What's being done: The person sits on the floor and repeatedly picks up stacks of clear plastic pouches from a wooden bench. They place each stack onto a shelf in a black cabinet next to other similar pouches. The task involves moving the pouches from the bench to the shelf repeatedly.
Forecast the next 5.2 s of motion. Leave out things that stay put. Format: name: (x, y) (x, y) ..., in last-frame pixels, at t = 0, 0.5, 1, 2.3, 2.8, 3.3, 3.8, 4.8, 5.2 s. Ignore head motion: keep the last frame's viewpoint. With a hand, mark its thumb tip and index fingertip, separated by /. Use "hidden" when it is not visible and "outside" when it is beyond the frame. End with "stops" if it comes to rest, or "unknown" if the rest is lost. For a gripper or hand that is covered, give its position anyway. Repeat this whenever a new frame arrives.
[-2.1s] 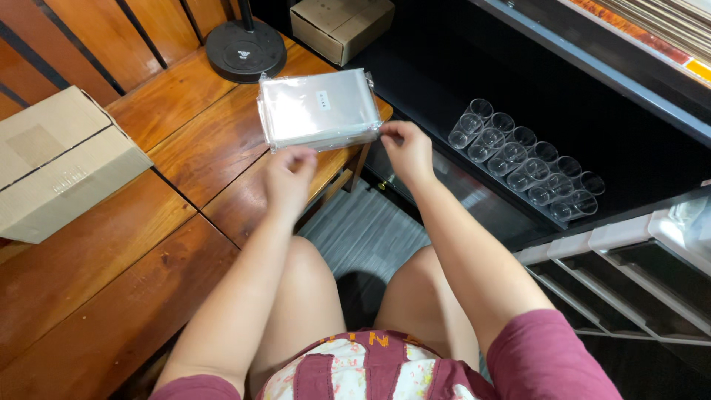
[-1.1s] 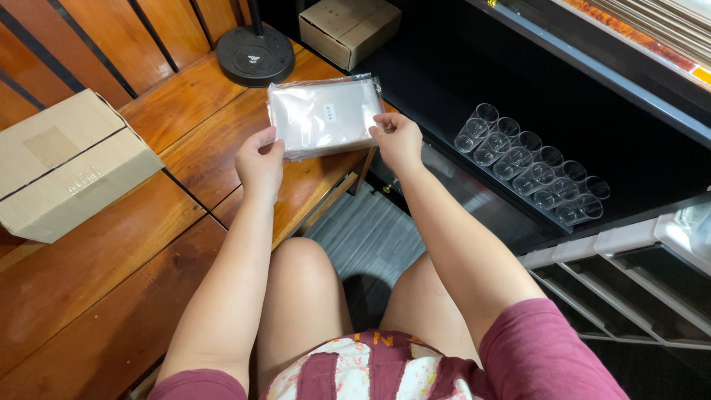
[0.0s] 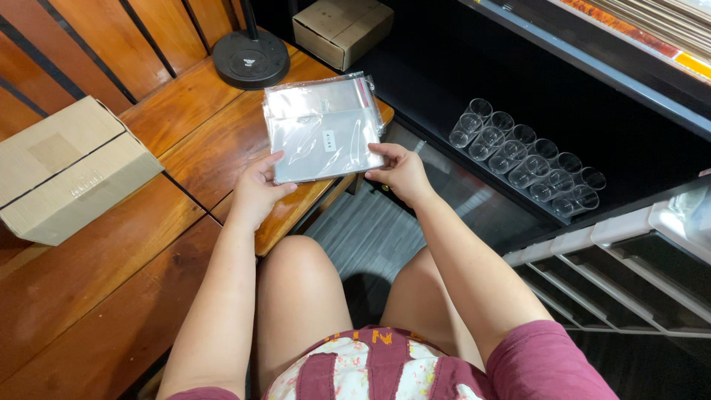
pack of clear plastic pouches: (325, 144) (328, 146) (349, 113) outside outside outside outside stops
left hand: (296, 189)/(280, 151) (297, 189)/(280, 154) (307, 166)/(288, 125) outside outside outside outside (379, 221)/(380, 212) (379, 231)/(382, 220)
right hand: (364, 176)/(368, 146) (366, 175)/(372, 146) (396, 153)/(407, 120) outside outside outside outside (389, 213)/(389, 210) (383, 225)/(381, 220)

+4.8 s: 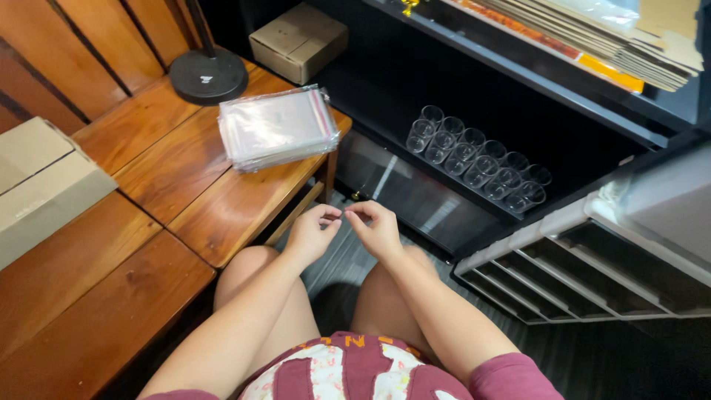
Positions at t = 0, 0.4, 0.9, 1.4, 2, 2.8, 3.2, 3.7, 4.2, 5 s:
pack of clear plastic pouches: (278, 126) (278, 126) (278, 126) (278, 126) (278, 126) (278, 126) (278, 126) (263, 119) (262, 124) (266, 142)
left hand: (340, 222)/(341, 214) (340, 233)/(343, 222) (343, 227)/(345, 223) (342, 225)/(343, 222) (342, 226)/(345, 221) (341, 226)/(345, 219) (274, 176)/(276, 169) (236, 157)/(228, 144) (233, 158)/(224, 145) (251, 193)/(233, 160)
right hand: (347, 213)/(347, 210) (344, 227)/(342, 221) (346, 226)/(343, 218) (346, 224)/(342, 214) (343, 221)/(337, 213) (347, 220)/(344, 217) (344, 168)/(342, 161) (321, 149)/(326, 124) (321, 152)/(323, 131) (319, 169)/(324, 146)

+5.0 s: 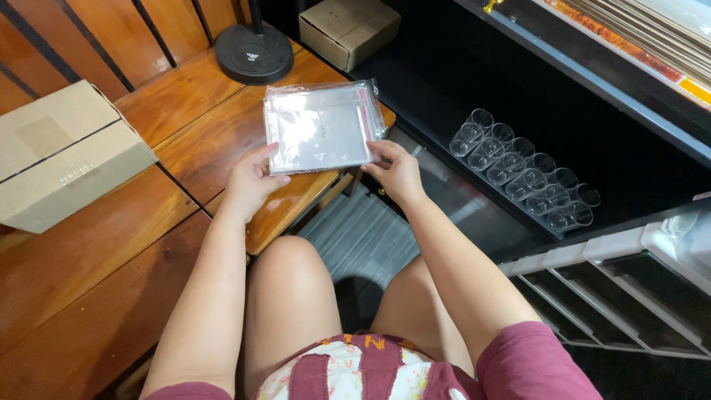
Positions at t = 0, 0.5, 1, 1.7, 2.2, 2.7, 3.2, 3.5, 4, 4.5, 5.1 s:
pack of clear plastic pouches: (321, 136) (322, 137) (325, 136) (375, 78) outside outside outside outside outside outside (709, 8)
left hand: (290, 184)/(274, 147) (289, 181)/(276, 147) (291, 181)/(277, 146) (322, 135)/(302, 89) (491, 3)/outside outside outside outside outside outside (490, 30)/(499, 20)
right hand: (362, 166)/(369, 142) (361, 167)/(365, 143) (365, 167)/(372, 142) (427, 127)/(441, 96) (649, 34)/outside outside outside outside outside outside (699, 50)/outside

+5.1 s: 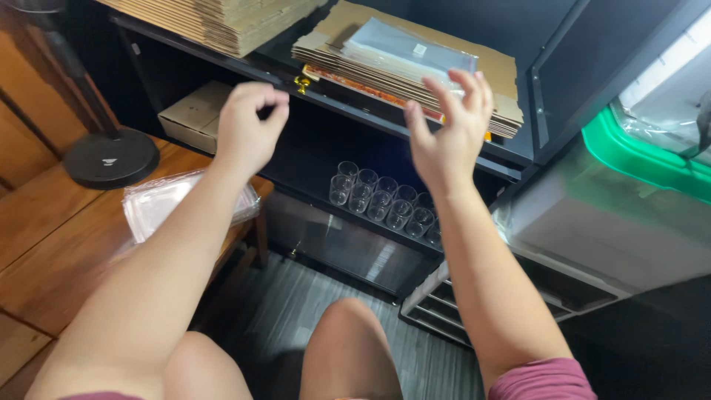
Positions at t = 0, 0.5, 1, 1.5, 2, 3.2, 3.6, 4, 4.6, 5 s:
left hand: (284, 106)/(288, 98) (241, 270)/(245, 262) (265, 299)/(269, 297) (261, 304)/(266, 301) (262, 305)/(266, 302) (260, 306)/(265, 301) (210, 264)/(211, 257) (155, 243)/(145, 233) (155, 254)/(155, 229) (135, 213)/(132, 207)
right hand: (410, 100)/(423, 82) (277, 241)/(275, 232) (267, 298)/(268, 293) (265, 301)/(268, 297) (267, 301)/(269, 298) (267, 300)/(270, 298) (263, 265)/(262, 260) (244, 213)/(251, 197) (254, 207)/(244, 194) (245, 178)/(243, 173)

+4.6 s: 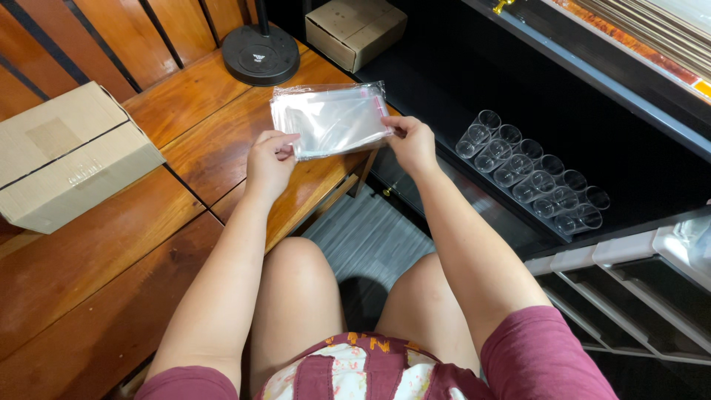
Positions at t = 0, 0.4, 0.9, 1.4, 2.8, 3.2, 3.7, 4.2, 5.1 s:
pack of clear plastic pouches: (337, 122) (341, 117) (361, 145) (399, 136) outside outside outside outside (710, 1)
left hand: (293, 160)/(298, 136) (291, 116)/(290, 110) (309, 118)/(307, 116) (342, 115)/(340, 94) outside outside outside outside (437, 182)/(435, 180)
right hand: (388, 138)/(383, 120) (396, 104)/(396, 98) (413, 113)/(412, 113) (463, 113)/(464, 104) outside outside outside outside (474, 182)/(477, 179)

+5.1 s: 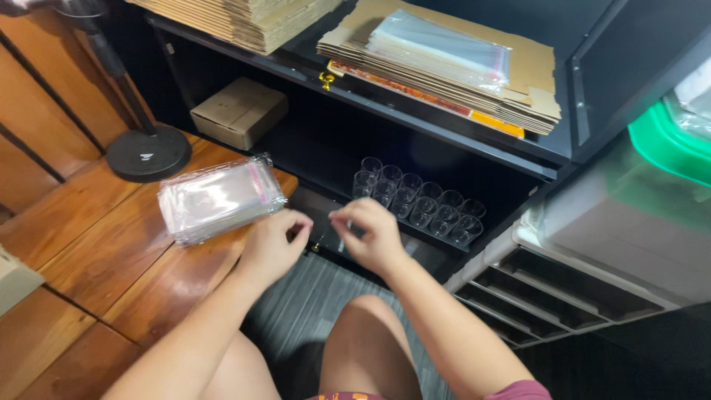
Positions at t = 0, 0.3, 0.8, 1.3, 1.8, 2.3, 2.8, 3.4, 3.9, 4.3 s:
pack of clear plastic pouches: (220, 198) (220, 198) (220, 198) (220, 198) (220, 198) (220, 198) (220, 198) (194, 198) (190, 204) (194, 209)
left hand: (311, 229)/(310, 228) (291, 276)/(293, 274) (295, 289)/(297, 286) (294, 292)/(297, 286) (291, 290)/(293, 289) (290, 290)/(291, 288) (193, 241)/(191, 240) (173, 235)/(167, 228) (169, 240)/(167, 237) (181, 243)/(172, 242)
right hand: (332, 222)/(331, 218) (300, 275)/(295, 273) (299, 289)/(297, 283) (300, 289)/(297, 283) (299, 288)/(297, 284) (297, 284)/(294, 280) (282, 226)/(278, 220) (261, 206)/(254, 196) (260, 213)/(257, 204) (264, 226)/(263, 211)

